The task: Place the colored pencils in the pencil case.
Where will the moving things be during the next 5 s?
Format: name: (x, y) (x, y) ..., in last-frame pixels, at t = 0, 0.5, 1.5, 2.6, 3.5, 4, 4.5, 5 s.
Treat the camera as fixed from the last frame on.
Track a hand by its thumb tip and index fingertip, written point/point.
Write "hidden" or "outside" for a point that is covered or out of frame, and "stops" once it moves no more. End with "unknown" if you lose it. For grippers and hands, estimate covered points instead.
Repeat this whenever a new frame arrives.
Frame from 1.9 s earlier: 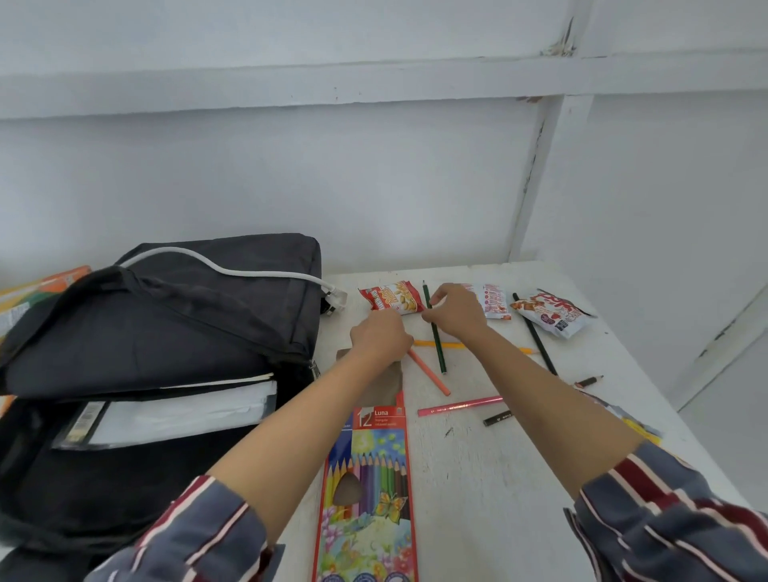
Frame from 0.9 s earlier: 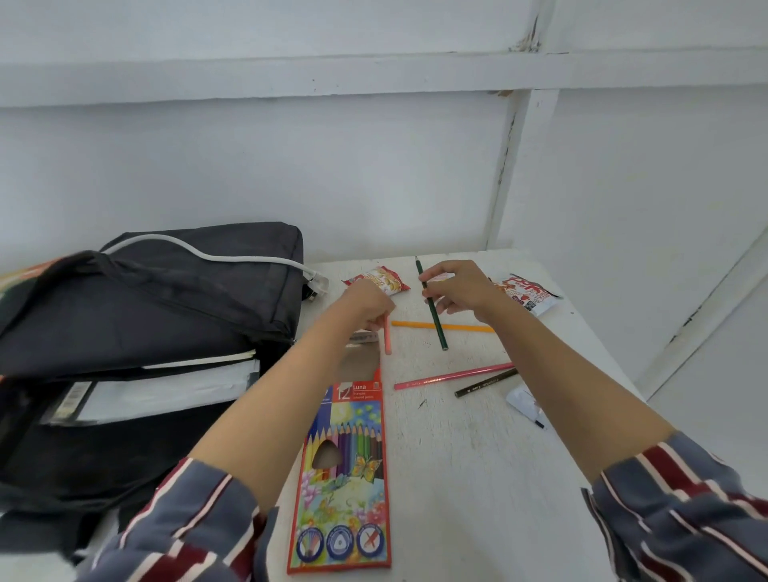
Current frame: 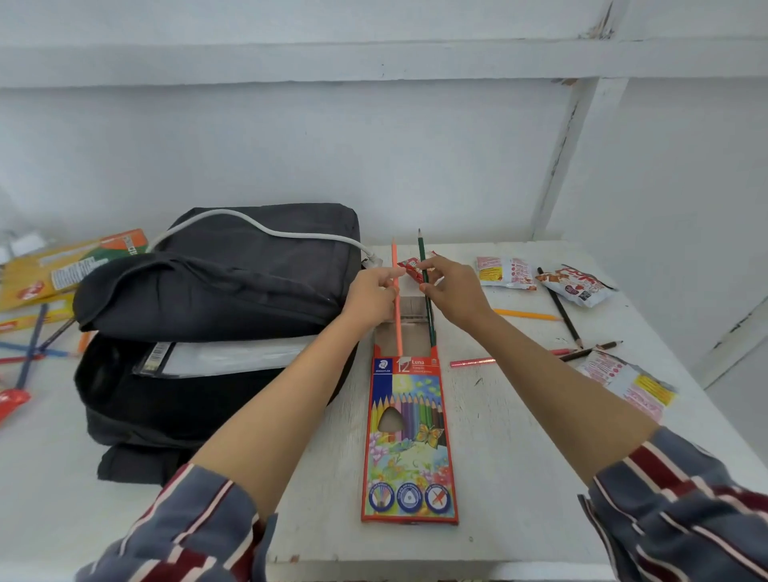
salmon colored pencil: (397, 300) (404, 303) (416, 305) (417, 302) (416, 303) (416, 305) (417, 303) (418, 299)
dark green pencil: (426, 289) (432, 308) (435, 324) (435, 337) (429, 337) (425, 340) (425, 327) (425, 327)
left hand: (388, 288)/(401, 268) (396, 292)/(411, 273) (409, 296)/(427, 276) (408, 297)/(426, 278) (410, 295)/(429, 277) (411, 295)/(431, 279) (411, 294)/(433, 279) (412, 290)/(437, 277)
right hand: (422, 285)/(419, 265) (426, 295)/(424, 275) (422, 321)/(424, 276) (428, 332)/(428, 283) (425, 331)/(426, 285) (425, 337)/(428, 296) (442, 342)/(430, 307) (447, 306)/(434, 291)

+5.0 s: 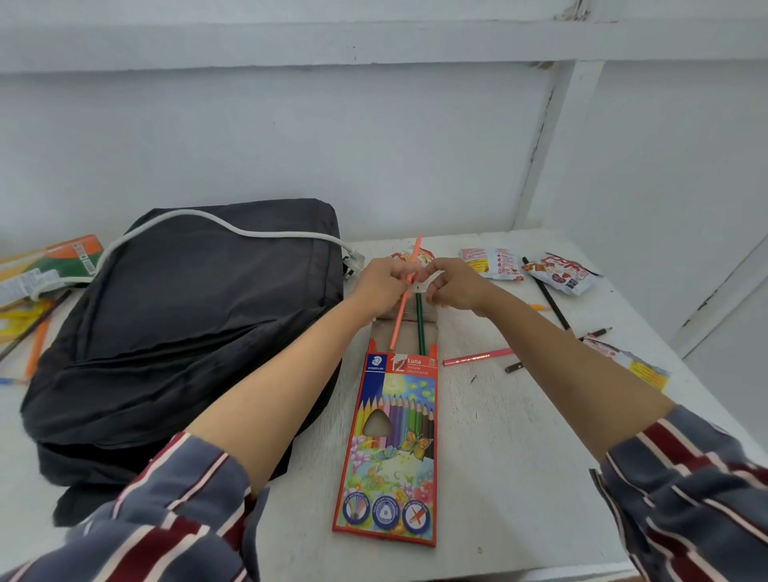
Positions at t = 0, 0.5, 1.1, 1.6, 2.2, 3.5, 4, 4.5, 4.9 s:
salmon colored pencil: (404, 295) (401, 296) (402, 305) (405, 302) (409, 304) (410, 318) (409, 316) (408, 319) (413, 324)
dark green pencil: (420, 323) (420, 323) (419, 315) (423, 321) (421, 315) (417, 335) (416, 330) (427, 338) (428, 337)
left hand: (398, 287)/(423, 271) (395, 293)/(411, 276) (395, 297)/(414, 278) (400, 294)/(414, 275) (401, 294)/(416, 278) (411, 338)/(424, 300) (411, 337)/(421, 311) (412, 318)/(415, 286) (416, 335)/(416, 296)
right hand: (435, 302)/(420, 286) (419, 287)/(414, 278) (411, 315)/(408, 277) (415, 315)/(419, 290) (438, 303)/(428, 285) (410, 319)/(415, 302) (411, 333)/(411, 304) (418, 332)/(424, 314) (419, 332)/(427, 313)

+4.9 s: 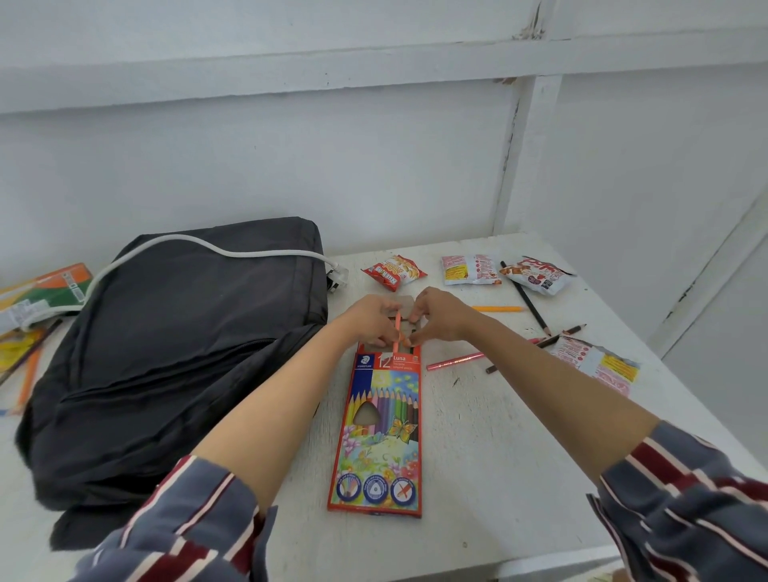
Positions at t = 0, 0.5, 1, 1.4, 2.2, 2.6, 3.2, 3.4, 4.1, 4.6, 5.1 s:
yellow-orange pencil: (485, 308) (485, 308) (485, 308) (485, 308) (485, 308) (485, 308) (485, 308) (485, 308) (485, 308) (485, 308) (579, 285)
left hand: (400, 343)/(400, 306) (401, 349)/(399, 309) (386, 314)/(393, 307) (395, 318)/(387, 327) (397, 349)/(398, 340) (394, 343)/(400, 330) (392, 350)/(401, 323) (392, 351)/(401, 324) (422, 316)/(426, 314) (470, 310)/(478, 299) (471, 309)/(482, 305)
right hand: (404, 340)/(411, 321) (410, 335)/(411, 322) (416, 316)/(412, 305) (417, 320)/(413, 317) (407, 345)/(414, 329) (402, 345)/(403, 325) (400, 347)/(403, 326) (401, 347)/(405, 325) (469, 308)/(464, 299) (560, 299)/(538, 302) (537, 315)/(524, 318)

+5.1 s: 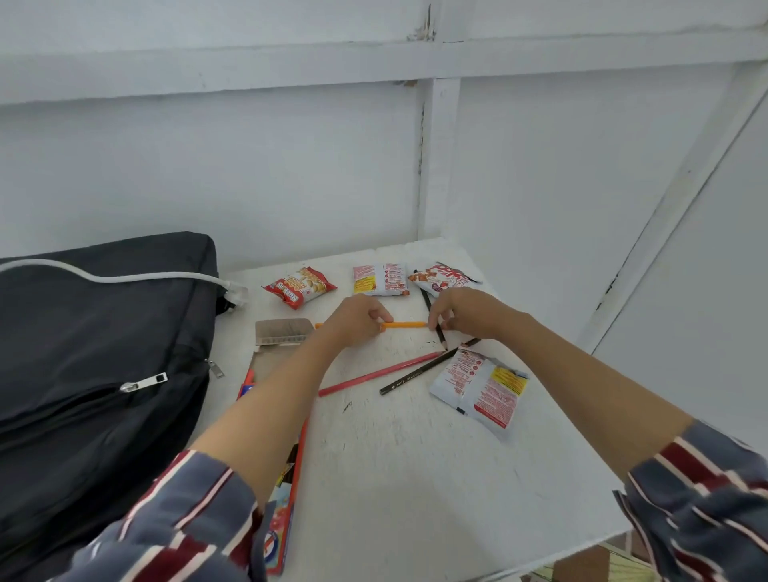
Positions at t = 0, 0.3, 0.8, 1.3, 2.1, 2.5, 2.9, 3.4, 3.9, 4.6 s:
yellow-orange pencil: (384, 325) (380, 318) (361, 288) (257, 275) (239, 339) (243, 343) stops
black pencil: (433, 316) (427, 318) (394, 302) (352, 281) (305, 318) (309, 335) (308, 343) (306, 345) (308, 346) (306, 352)
left hand: (376, 323)/(389, 318) (368, 316)/(384, 319) (359, 285)/(369, 277) (270, 256)/(286, 232) (264, 321)/(283, 294) (266, 324)/(286, 299) stops
right hand: (442, 325)/(429, 329) (430, 328)/(422, 332) (404, 299)/(396, 290) (352, 243)/(343, 222) (300, 306)/(299, 273) (300, 337)/(310, 300) (298, 362)/(307, 319) (285, 355)/(307, 302) (289, 361)/(311, 306) (296, 357)/(306, 320)

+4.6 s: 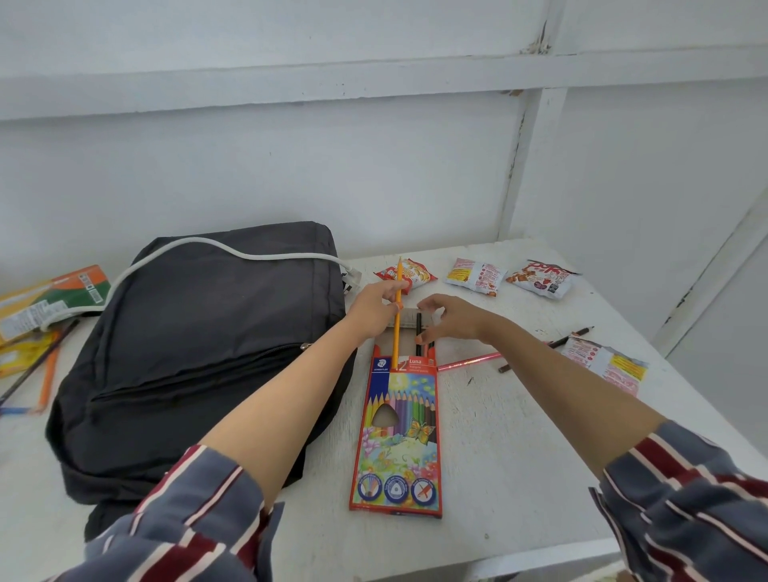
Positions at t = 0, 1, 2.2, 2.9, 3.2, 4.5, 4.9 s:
yellow-orange pencil: (397, 314) (399, 316) (403, 309) (412, 319) (412, 324) (416, 339) (414, 349)
left hand: (396, 303)/(407, 281) (398, 306)/(408, 284) (400, 299)/(412, 274) (413, 324)/(417, 298) (418, 336)/(419, 313) (416, 335)/(421, 322) (416, 352)/(423, 341)
right hand: (413, 337)/(415, 305) (422, 342)/(422, 325) (423, 331)/(422, 322) (430, 329)/(425, 317) (430, 328)/(422, 317) (432, 329)/(422, 313) (429, 322)/(423, 303)

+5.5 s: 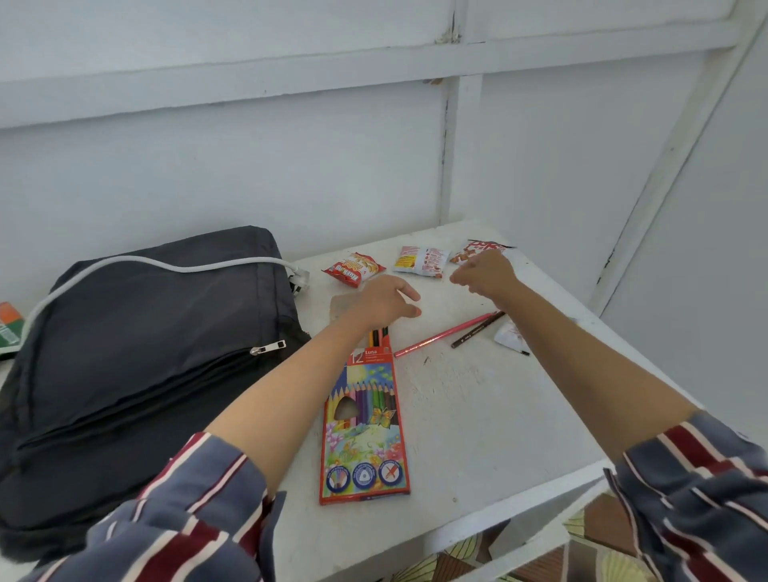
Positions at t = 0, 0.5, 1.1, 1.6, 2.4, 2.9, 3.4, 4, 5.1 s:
pinkish red pencil: (448, 332) (451, 331) (447, 308) (423, 290) (336, 282) (343, 304) stops
dark brown pencil: (487, 323) (498, 318) (494, 309) (476, 292) (368, 279) (360, 301) (363, 316) (361, 324) (364, 329)
left hand: (422, 311)/(419, 301) (450, 339)/(457, 323) (445, 305)/(460, 294) (421, 283)/(436, 275) (335, 277)/(347, 259) (343, 302)/(356, 287) (342, 304)/(355, 289) stops
right hand: (454, 281)/(459, 281) (528, 298)/(549, 298) (510, 284)/(519, 288) (468, 259)/(465, 256) (373, 250)/(373, 230) (363, 289)/(362, 261) (365, 318)/(363, 280) (363, 331)/(366, 281) (367, 337)/(366, 312)

